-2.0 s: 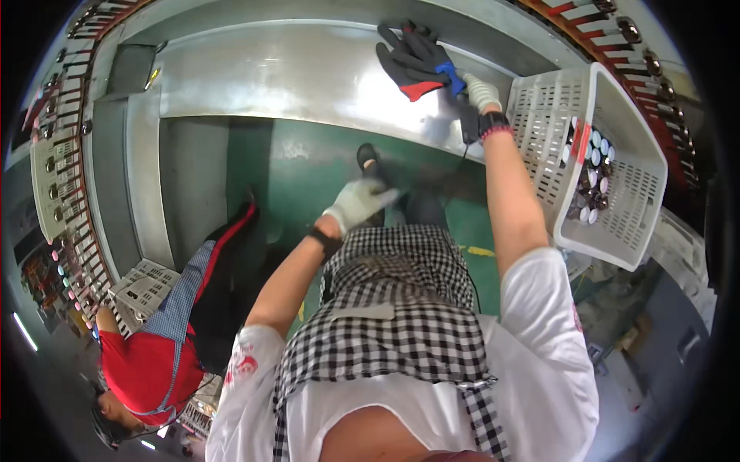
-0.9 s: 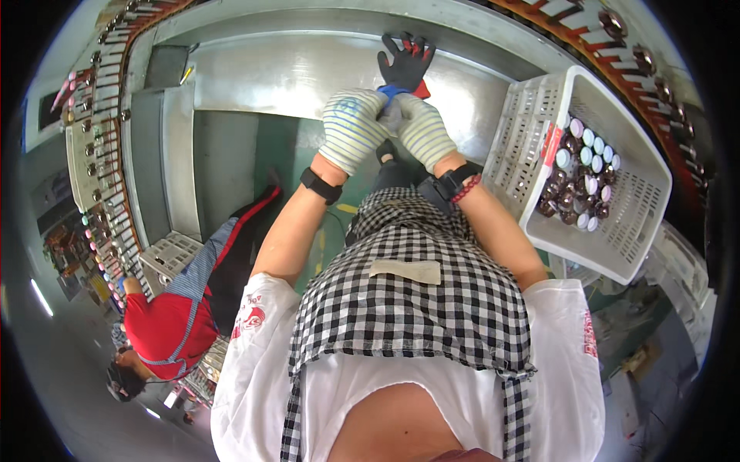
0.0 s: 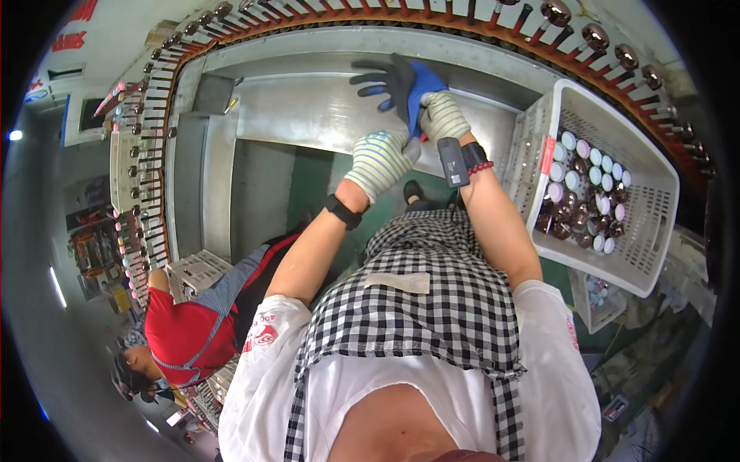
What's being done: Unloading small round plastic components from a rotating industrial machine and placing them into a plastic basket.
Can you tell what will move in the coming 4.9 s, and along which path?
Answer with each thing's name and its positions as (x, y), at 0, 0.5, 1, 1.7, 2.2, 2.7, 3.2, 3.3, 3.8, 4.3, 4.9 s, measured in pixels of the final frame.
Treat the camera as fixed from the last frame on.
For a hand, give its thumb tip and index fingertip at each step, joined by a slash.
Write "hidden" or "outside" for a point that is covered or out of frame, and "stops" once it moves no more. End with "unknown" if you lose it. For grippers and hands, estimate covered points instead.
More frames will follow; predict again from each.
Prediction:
blue and black work glove: (405, 88) (409, 98) (379, 92) outside outside (554, 65) (591, 45) (582, 48) (613, 74) (621, 92) (674, 124)
red and black work glove: (430, 92) (430, 92) (430, 92) (430, 92) (426, 110) (374, 114) (384, 144) (392, 146) (436, 155) (476, 170) (519, 166)
left hand: (416, 144)/(402, 149) (426, 145)/(410, 156) (424, 170)/(404, 188) (403, 156)/(405, 143) (425, 132)/(435, 115) (375, 132)/(377, 126) (377, 164)/(382, 157) (384, 165)/(389, 159) (420, 170)/(427, 164) (459, 175)/(462, 164) (498, 166)/(496, 152)
right hand: (412, 93)/(403, 72) (384, 101)/(371, 96) (356, 77)/(326, 60) outside outside (517, 43)/(532, 16) (566, 31)/(565, 16) (569, 43)/(569, 41) (605, 69)/(604, 59) (616, 91)/(613, 87) (665, 106)/(666, 102)

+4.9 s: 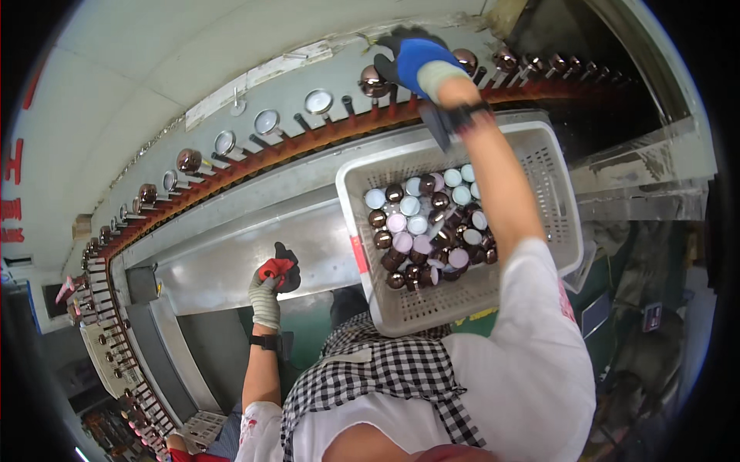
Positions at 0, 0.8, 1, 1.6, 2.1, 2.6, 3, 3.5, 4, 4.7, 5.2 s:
white plastic basket with red tape: (453, 225) (453, 225) (453, 225) (453, 225) (453, 225) (453, 225) (453, 225) (453, 225) (453, 225) (453, 225) (413, 209)
blue and black work glove: (414, 58) (396, 85) (439, 102) (375, 262) (332, 239) (338, 269) (333, 290) (303, 304) (293, 320) (315, 334) (366, 236)
red and black work glove: (281, 269) (301, 265) (287, 245) (285, 229) (300, 265) (297, 282) (292, 279) (263, 278) (256, 278) (297, 277) (162, 239)
left hand: (275, 275)/(270, 262) (292, 275)/(288, 262) (282, 261)/(279, 240) (267, 230)/(287, 213) (297, 262)/(279, 242) (286, 272)/(284, 264) (286, 279)/(287, 285) (284, 258)/(290, 248) (268, 245)/(279, 231) (331, 248)/(319, 209) (171, 218)/(153, 207)
right hand: (376, 57)/(386, 46) (383, 97)/(382, 89) (425, 148)/(424, 134) (366, 259)/(362, 248) (304, 249)/(314, 243) (307, 268)/(321, 273) (314, 295)/(320, 292) (281, 308)/(290, 305) (253, 323)/(285, 333) (291, 337)/(299, 350) (347, 231)/(350, 222)

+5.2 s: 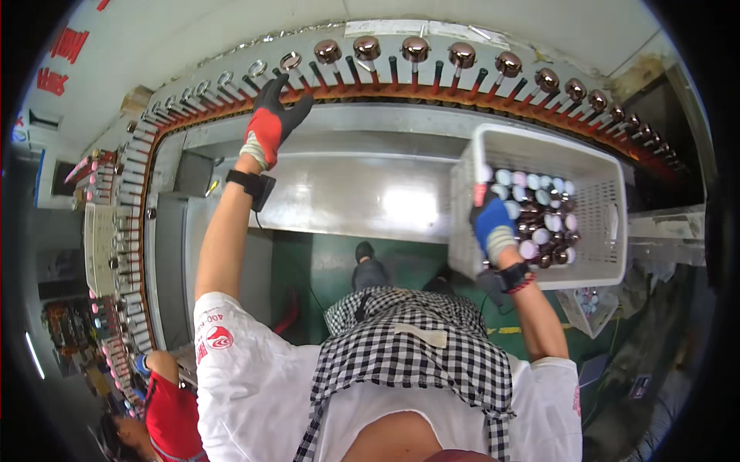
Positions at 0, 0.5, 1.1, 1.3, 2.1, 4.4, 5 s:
white plastic basket with red tape: (538, 210) (407, 208) (407, 208) (407, 208) (407, 208) (413, 208) (418, 208)
blue and black work glove: (490, 217) (439, 55) (440, 122) (535, 83) (508, 143) (428, 66) (452, 61)
red and black work glove: (275, 118) (327, 47) (327, 55) (376, 166) (430, 179) (328, 117) (337, 117)
left hand: (307, 98)/(284, 78) (361, 56)/(356, 28) (359, 58)/(353, 54) (366, 153)/(373, 137) (476, 185)/(459, 195) (359, 110)/(360, 104) (366, 110)/(360, 116)
right hand: (476, 205)/(479, 198) (398, 46)/(418, 20) (432, 97)/(431, 96) (503, 74)/(507, 73) (483, 125)/(485, 89) (401, 66)/(408, 64) (410, 71)/(416, 62)

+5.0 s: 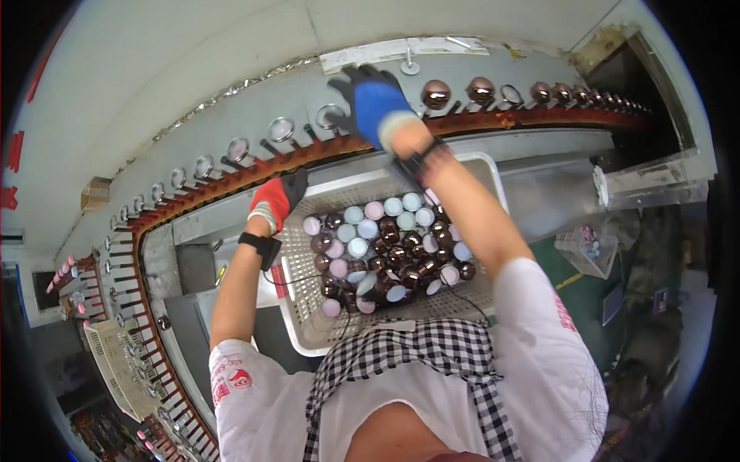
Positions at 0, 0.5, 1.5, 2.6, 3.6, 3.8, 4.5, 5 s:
white plastic basket with red tape: (387, 254) (393, 254) (393, 255) (407, 251) (540, 214) (540, 214) (540, 214) (505, 220)
blue and black work glove: (372, 104) (401, 132) (416, 84) (472, 126) (529, 87) (500, 100) (553, 171) (586, 186)
red and black work glove: (277, 198) (280, 198) (275, 196) (269, 204) (408, 187) (413, 111) (436, 78) (425, 83)
left hand: (303, 182)/(300, 186) (298, 182)/(297, 182) (299, 180)/(298, 185) (310, 191)/(295, 194) (397, 171)/(397, 148) (439, 141)/(452, 112) (469, 94)/(453, 75) (465, 96)/(440, 71)
right hand: (333, 135)/(335, 119) (373, 140)/(374, 130) (387, 110)/(388, 99) (438, 133)/(434, 103) (503, 116)/(497, 92) (491, 104)/(487, 97) (528, 179)/(524, 133) (573, 188)/(573, 153)

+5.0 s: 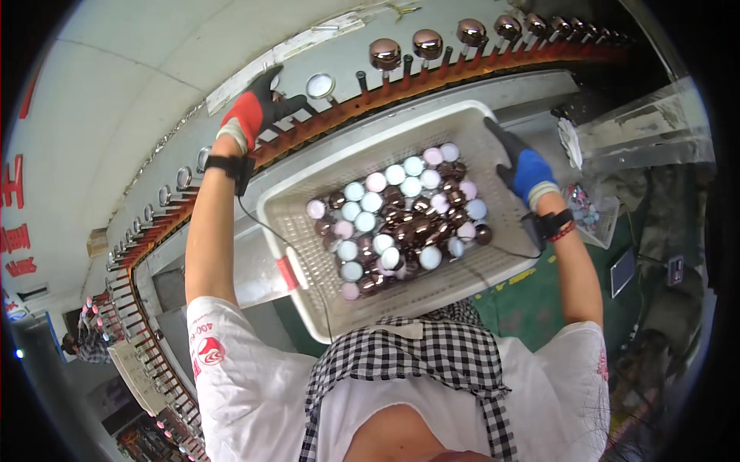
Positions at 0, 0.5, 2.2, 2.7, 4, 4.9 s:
white plastic basket with red tape: (399, 222) (463, 199) stops
blue and black work glove: (520, 164) (399, 67) (613, 326) (524, 263) (571, 44) (556, 113)
red and black work glove: (257, 107) (322, 120) (433, 111) (429, 50) (491, 153) (434, 53)
left hand: (301, 102)/(283, 79) (376, 118)/(362, 79) (465, 132)/(484, 90) (475, 80)/(470, 38) (499, 117)/(512, 102) (467, 75)/(455, 57)
right hand: (501, 167)/(493, 121) (387, 77)/(382, 74) (610, 296)/(617, 281) (510, 231)/(520, 210) (543, 38)/(546, 24) (537, 95)/(533, 77)

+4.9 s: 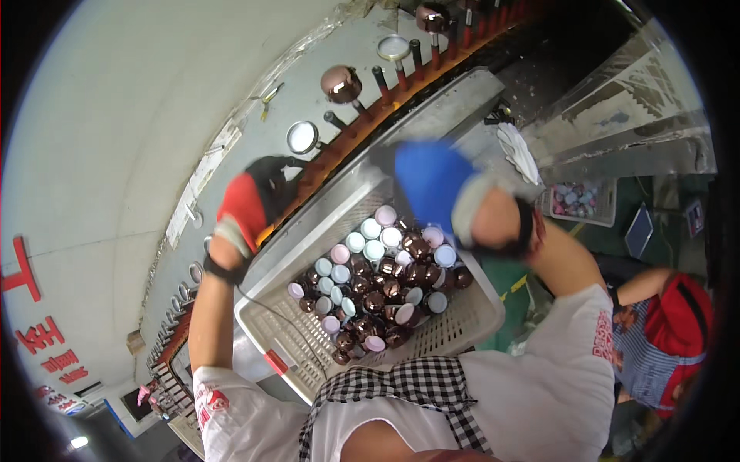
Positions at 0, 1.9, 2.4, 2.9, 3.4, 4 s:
white plastic basket: hidden outside (287, 450) (291, 451) (283, 452) outside
blue and black work glove: (428, 179) (268, 405) (251, 412) (240, 415) (233, 418) outside
red and black work glove: (257, 194) outside outside outside outside (316, 450)
left hand: (300, 194)/(289, 171) outside outside outside outside (322, 460)/(319, 457)
right hand: (389, 173)/(378, 146) (259, 410)/(258, 400) (243, 396)/(251, 397) (251, 393)/(258, 394) (240, 425)/(245, 424) outside

